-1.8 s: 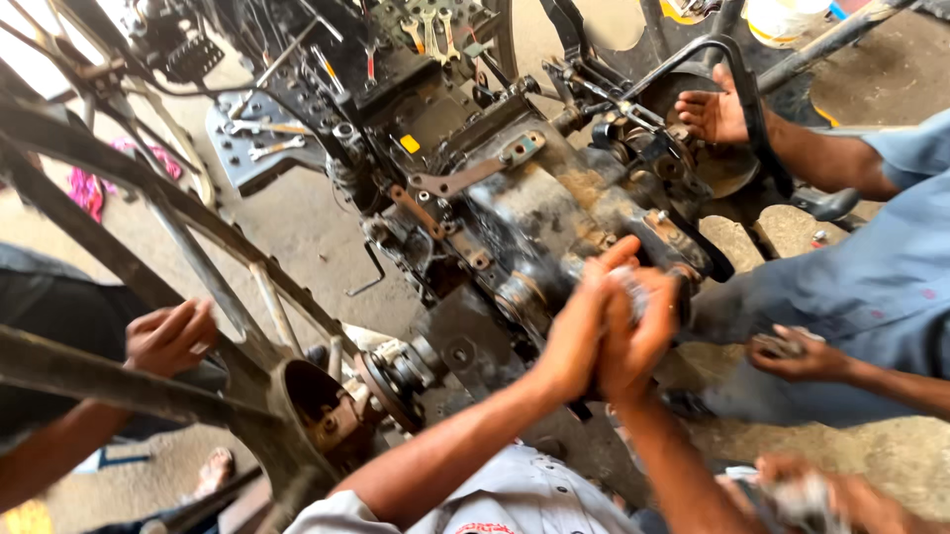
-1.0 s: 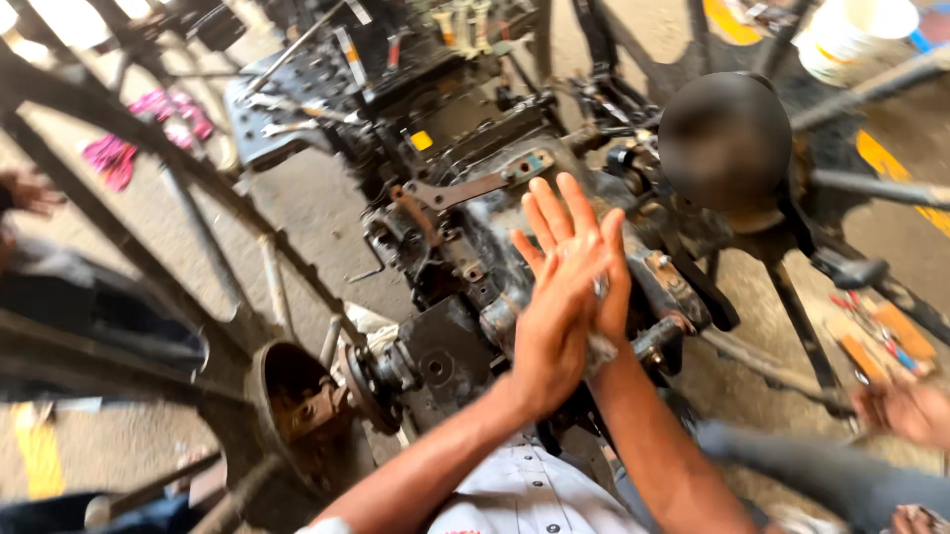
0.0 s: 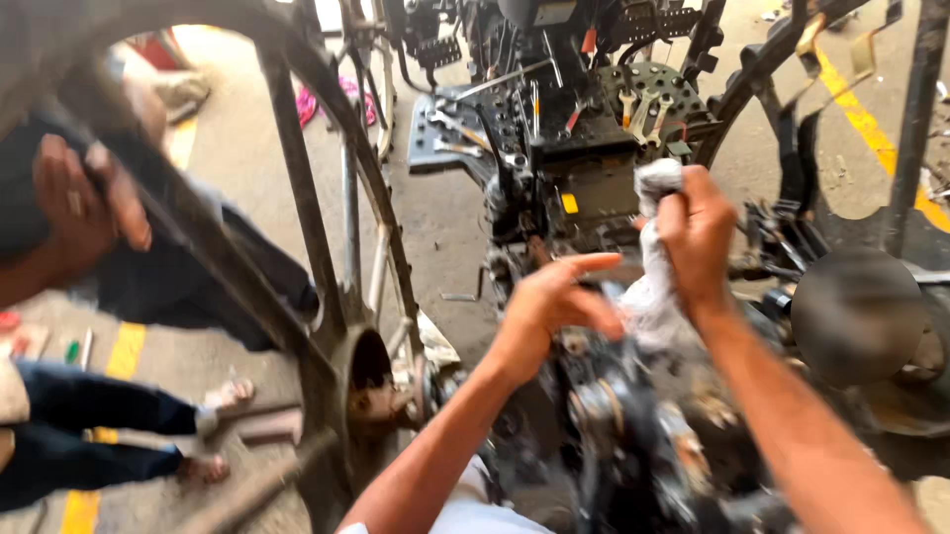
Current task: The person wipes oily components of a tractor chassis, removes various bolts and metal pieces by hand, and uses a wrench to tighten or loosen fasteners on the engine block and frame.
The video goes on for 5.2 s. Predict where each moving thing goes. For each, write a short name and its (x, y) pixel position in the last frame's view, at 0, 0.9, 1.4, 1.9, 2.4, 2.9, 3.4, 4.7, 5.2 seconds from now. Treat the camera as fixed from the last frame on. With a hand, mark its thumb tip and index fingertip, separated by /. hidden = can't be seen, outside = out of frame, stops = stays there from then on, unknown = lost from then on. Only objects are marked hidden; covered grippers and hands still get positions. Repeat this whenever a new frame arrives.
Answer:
white-grey cloth rag: (653, 282) (587, 260) (586, 298) (600, 291) (617, 332) (525, 176) (463, 152) (473, 149) (479, 156)
left hand: (560, 266)/(605, 256) (477, 168)/(482, 170) (610, 184)/(633, 191) (643, 229)/(663, 241) (616, 146)/(637, 154) (430, 124)/(437, 122) (442, 131)/(443, 123) (423, 111)/(422, 116) (411, 131)/(399, 126)
right hand: (670, 196)/(648, 179) (642, 242)/(627, 239) (634, 296)/(619, 283) (640, 302)/(627, 277) (669, 318)/(651, 307) (516, 114)/(511, 127) (457, 135)/(480, 137) (468, 137)/(491, 136) (474, 140)/(495, 140)

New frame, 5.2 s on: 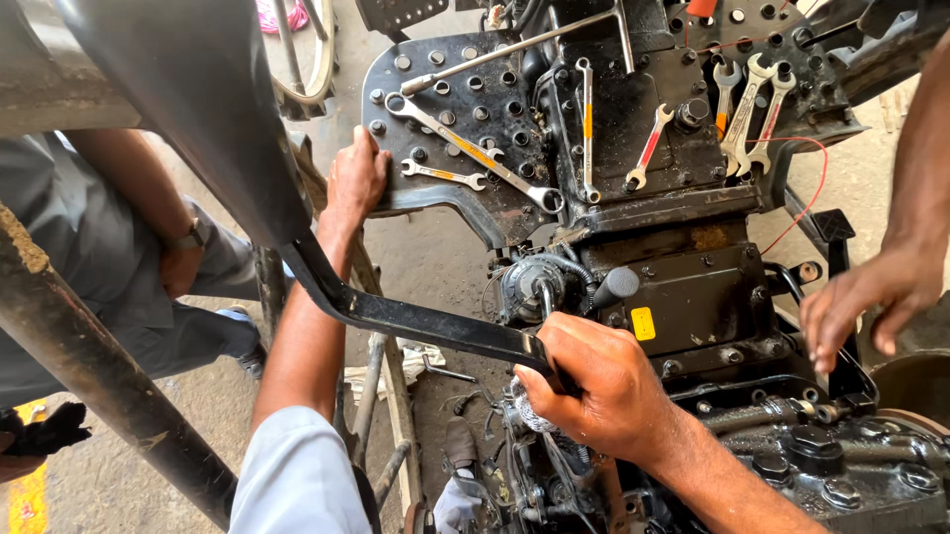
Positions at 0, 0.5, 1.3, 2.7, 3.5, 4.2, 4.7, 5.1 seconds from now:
white-grey cloth rag: (531, 414) (535, 408) (536, 392) (527, 374) (551, 401) (595, 502) (529, 331) (533, 266)
long brass-coloured bolt: hidden hidden hidden hidden hidden (361, 311) (408, 218) (439, 156)
handful of small bolts: hidden hidden hidden hidden (382, 201) (341, 281) (397, 187) (392, 192)
left hand: (389, 152)/(370, 144) (377, 133)/(361, 140) (364, 86)/(351, 97) (377, 68)/(361, 68) (375, 171)/(383, 183) (320, 252)/(342, 244) (366, 146)/(401, 145) (339, 93)/(373, 94)
right hand: (521, 370)/(557, 373) (523, 370)/(560, 370) (536, 360)/(555, 358) (534, 362)/(543, 351) (537, 390)/(561, 363) (634, 416)/(616, 395) (579, 229)/(543, 209) (491, 165)/(472, 157)

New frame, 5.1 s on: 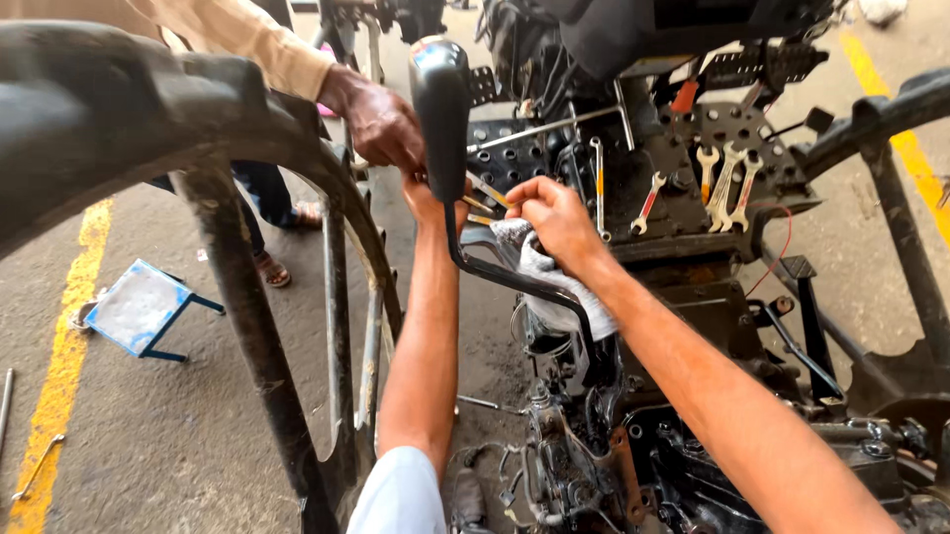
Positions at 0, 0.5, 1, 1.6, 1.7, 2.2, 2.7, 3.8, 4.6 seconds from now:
white-grey cloth rag: (557, 289) (612, 283) outside outside outside outside outside outside outside
long brass-coloured bolt: (478, 205) (461, 269) (601, 498) outside outside outside hidden hidden hidden
handful of small bolts: (438, 230) (436, 233) (564, 446) hidden hidden hidden hidden hidden hidden
left hand: (405, 151)/(431, 153) (423, 197)/(435, 203) (549, 388)/(570, 384) outside outside outside outside outside outside
right hand: (527, 208)/(512, 201) (624, 197)/(613, 195) outside outside outside outside outside outside outside

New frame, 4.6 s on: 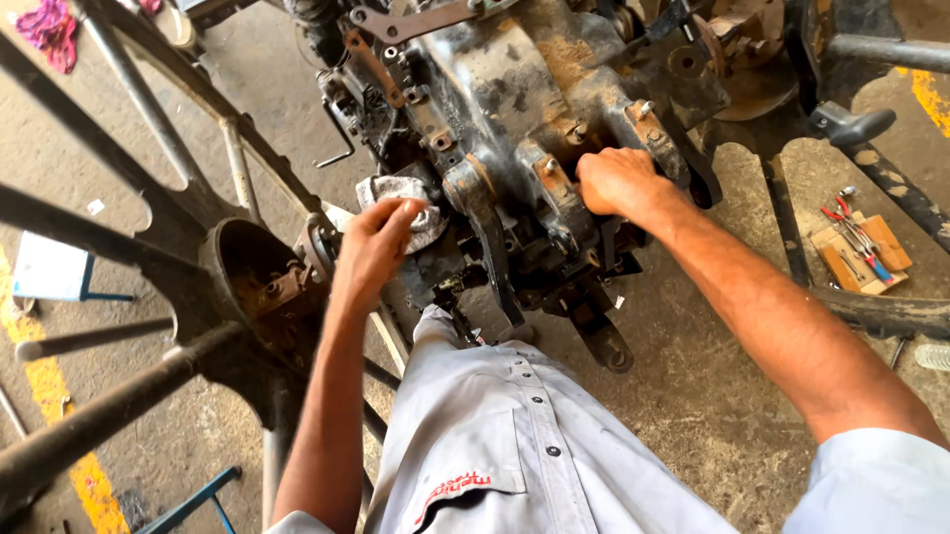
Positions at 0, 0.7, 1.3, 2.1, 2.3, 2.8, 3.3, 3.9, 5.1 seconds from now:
white-grey cloth rag: (404, 208) (369, 210) stops
handful of small bolts: hidden (490, 219) (502, 232) (471, 235) (475, 239) (495, 249) (511, 257) (516, 268) (518, 273)
short silver bolt: hidden hidden hidden (499, 218) (496, 224) (515, 230) (540, 231) (526, 245) (540, 239)
left hand: (411, 210)/(418, 208) (485, 187)/(504, 214) (502, 180)/(535, 185) (466, 173)/(519, 167) (464, 171)/(526, 167) (476, 179)/(538, 165) (494, 190)/(551, 175) (514, 201)/(556, 175) (515, 212)/(558, 177)
right hand: (591, 185)/(591, 183) (592, 177)/(595, 178) (499, 240)/(512, 210) (504, 237)/(517, 218) (504, 237)/(515, 219) (523, 243)/(538, 223) (553, 227)/(548, 205) (542, 240)/(540, 228) (557, 235)/(560, 228)

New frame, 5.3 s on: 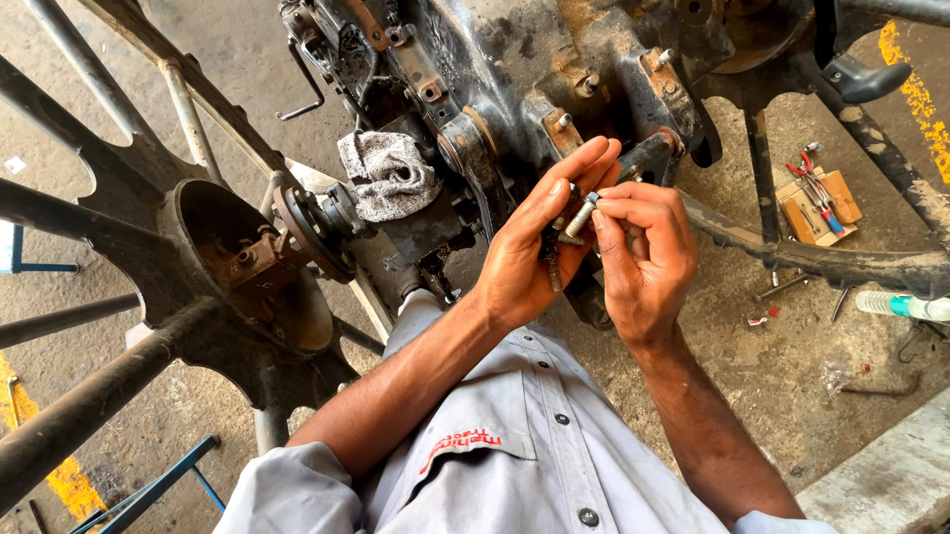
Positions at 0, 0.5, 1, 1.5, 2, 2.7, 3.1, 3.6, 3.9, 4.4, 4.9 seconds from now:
handful of small bolts: (555, 249) (554, 237) (553, 227) (563, 231) (575, 236) (564, 236) (562, 239) (517, 228) (405, 219) (356, 127) (362, 109)
short silver bolt: (580, 215) (580, 221) (571, 191) (579, 201) (596, 200) (583, 198) (581, 201) (607, 174) (497, 197) (396, 114) (357, 73)
left hand: (556, 183)/(596, 144) (560, 192)/(596, 151) (545, 162)/(581, 123) (553, 170)/(588, 133) (573, 166)/(610, 122) (567, 169)/(599, 120) (568, 174)/(595, 124) (508, 173)/(539, 137) (387, 188)/(410, 171) (312, 70)/(357, 33) (343, 48)/(381, 20)
right hand: (599, 210)/(604, 206) (601, 223)/(606, 215) (591, 187)/(591, 178) (601, 194)/(601, 180) (616, 198)/(621, 188) (602, 195)/(608, 187) (599, 199)/(605, 191) (623, 176)/(623, 156) (513, 191)/(500, 173) (412, 111)/(400, 88) (356, 84)/(348, 54)

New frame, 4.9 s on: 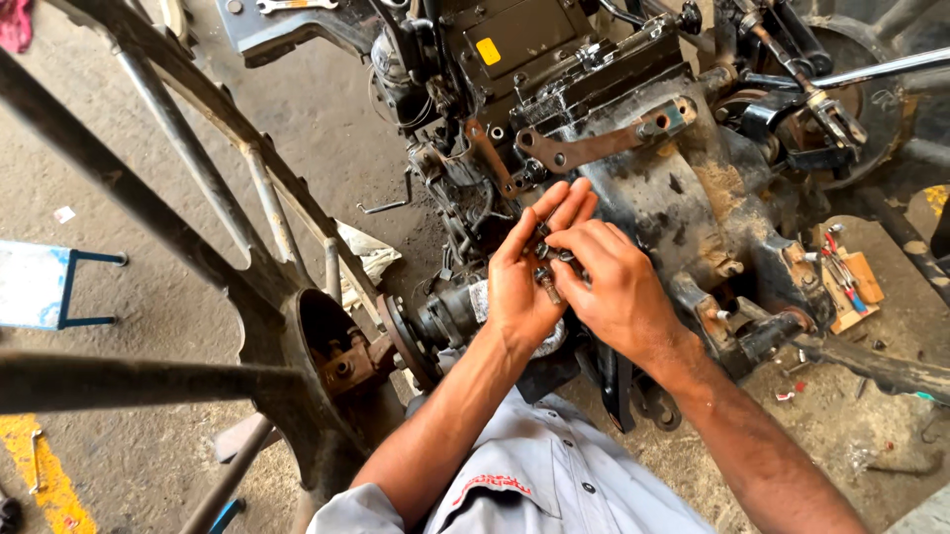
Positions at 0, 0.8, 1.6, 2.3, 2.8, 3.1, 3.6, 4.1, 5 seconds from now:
handful of small bolts: (543, 270) (500, 248) (507, 227) hidden hidden hidden (524, 223) (502, 231) hidden
left hand: (527, 212)/(566, 186) (525, 251)/(512, 249) (516, 226)/(511, 221) (541, 200)/(533, 194) (549, 208)/(541, 192) (549, 205)/(542, 188) (504, 180)/(543, 176) (476, 197)/(498, 188) outside
right hand: (558, 263)/(554, 236) (555, 255)/(553, 240) (552, 229)/(544, 215) (569, 288)/(565, 262) (584, 314)/(574, 293) (589, 321)/(578, 296) (609, 287)/(604, 270) (534, 278)/(537, 266) outside

